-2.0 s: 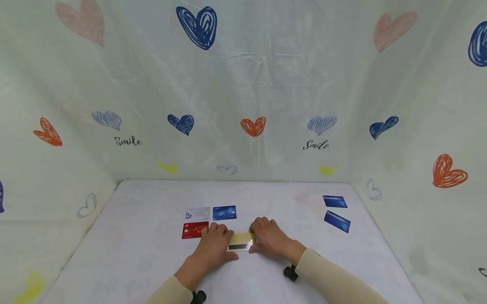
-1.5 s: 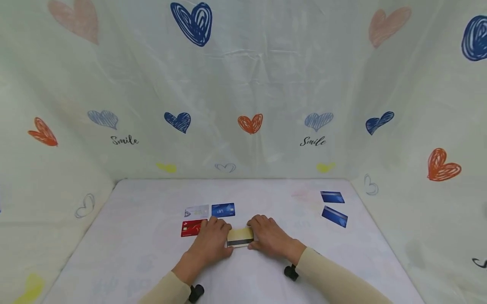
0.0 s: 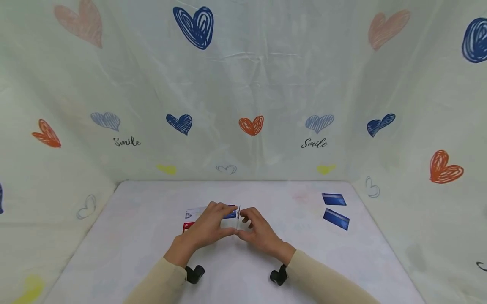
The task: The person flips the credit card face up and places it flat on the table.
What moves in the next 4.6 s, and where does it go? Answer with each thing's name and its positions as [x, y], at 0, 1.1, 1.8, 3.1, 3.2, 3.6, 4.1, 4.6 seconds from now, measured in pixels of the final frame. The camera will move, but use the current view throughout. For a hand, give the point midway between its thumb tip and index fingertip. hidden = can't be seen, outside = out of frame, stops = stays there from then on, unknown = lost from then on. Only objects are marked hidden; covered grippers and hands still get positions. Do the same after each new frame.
gold credit card: [238, 219] [228, 218] [227, 228] stops
left hand: [235, 223] [218, 221] [215, 232] [222, 247] stops
right hand: [233, 225] [237, 219] [233, 229] [233, 241] [232, 241] [231, 241] [232, 240] [294, 225]

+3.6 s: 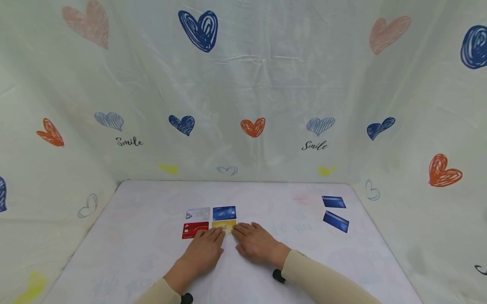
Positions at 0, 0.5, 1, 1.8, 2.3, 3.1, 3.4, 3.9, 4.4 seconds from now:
blue credit card: [336, 221] [336, 221] [336, 221] [331, 221] [302, 219] [260, 239] [248, 246] [243, 247] [243, 247]
left hand: [222, 247] [222, 247] [222, 246] [222, 246] [222, 246] [240, 252] [245, 264] [236, 257] [232, 252]
right hand: [231, 242] [233, 241] [294, 227] [334, 232] [306, 230] [262, 250] [251, 257] [253, 249] [248, 250]

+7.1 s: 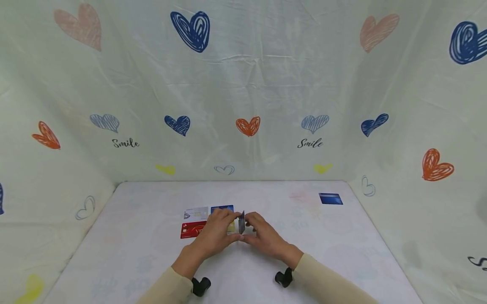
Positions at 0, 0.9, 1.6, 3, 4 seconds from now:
blue credit card: [242, 223] [244, 227] [254, 228] [255, 231] [247, 211]
left hand: [239, 228] [238, 231] [243, 232] [246, 242] [251, 233]
right hand: [237, 232] [249, 229] [261, 229] [261, 237] [252, 224]

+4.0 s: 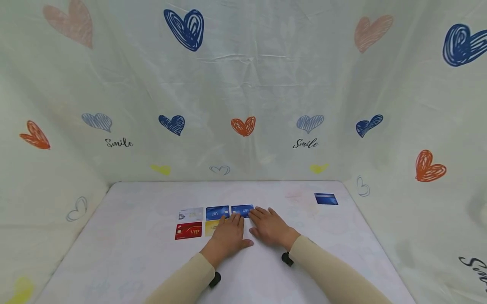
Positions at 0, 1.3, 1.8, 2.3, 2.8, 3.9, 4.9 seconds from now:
blue credit card: [326, 199] [324, 199] [312, 205] [289, 215] [270, 225] [232, 247] [231, 248]
right hand: [247, 225] [320, 210] [310, 216] [290, 228] [269, 240] [241, 251] [237, 250]

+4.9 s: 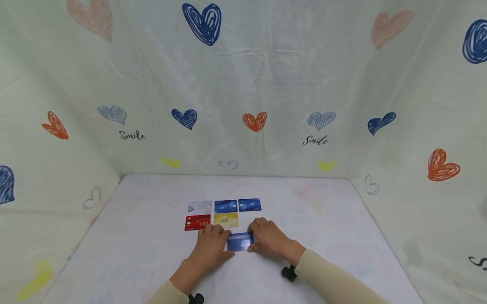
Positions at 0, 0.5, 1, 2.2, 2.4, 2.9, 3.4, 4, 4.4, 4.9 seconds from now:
blue credit card: [240, 241] [241, 240] [241, 233] [240, 232] [244, 235] [251, 236] [255, 235] stops
left hand: [229, 247] [230, 244] [233, 234] [234, 235] [235, 238] [242, 240] [243, 238] [244, 241] [243, 241] [253, 256]
right hand: [245, 244] [245, 242] [244, 237] [245, 232] [245, 235] [256, 238] [261, 238] [262, 238] [262, 238] [262, 249]

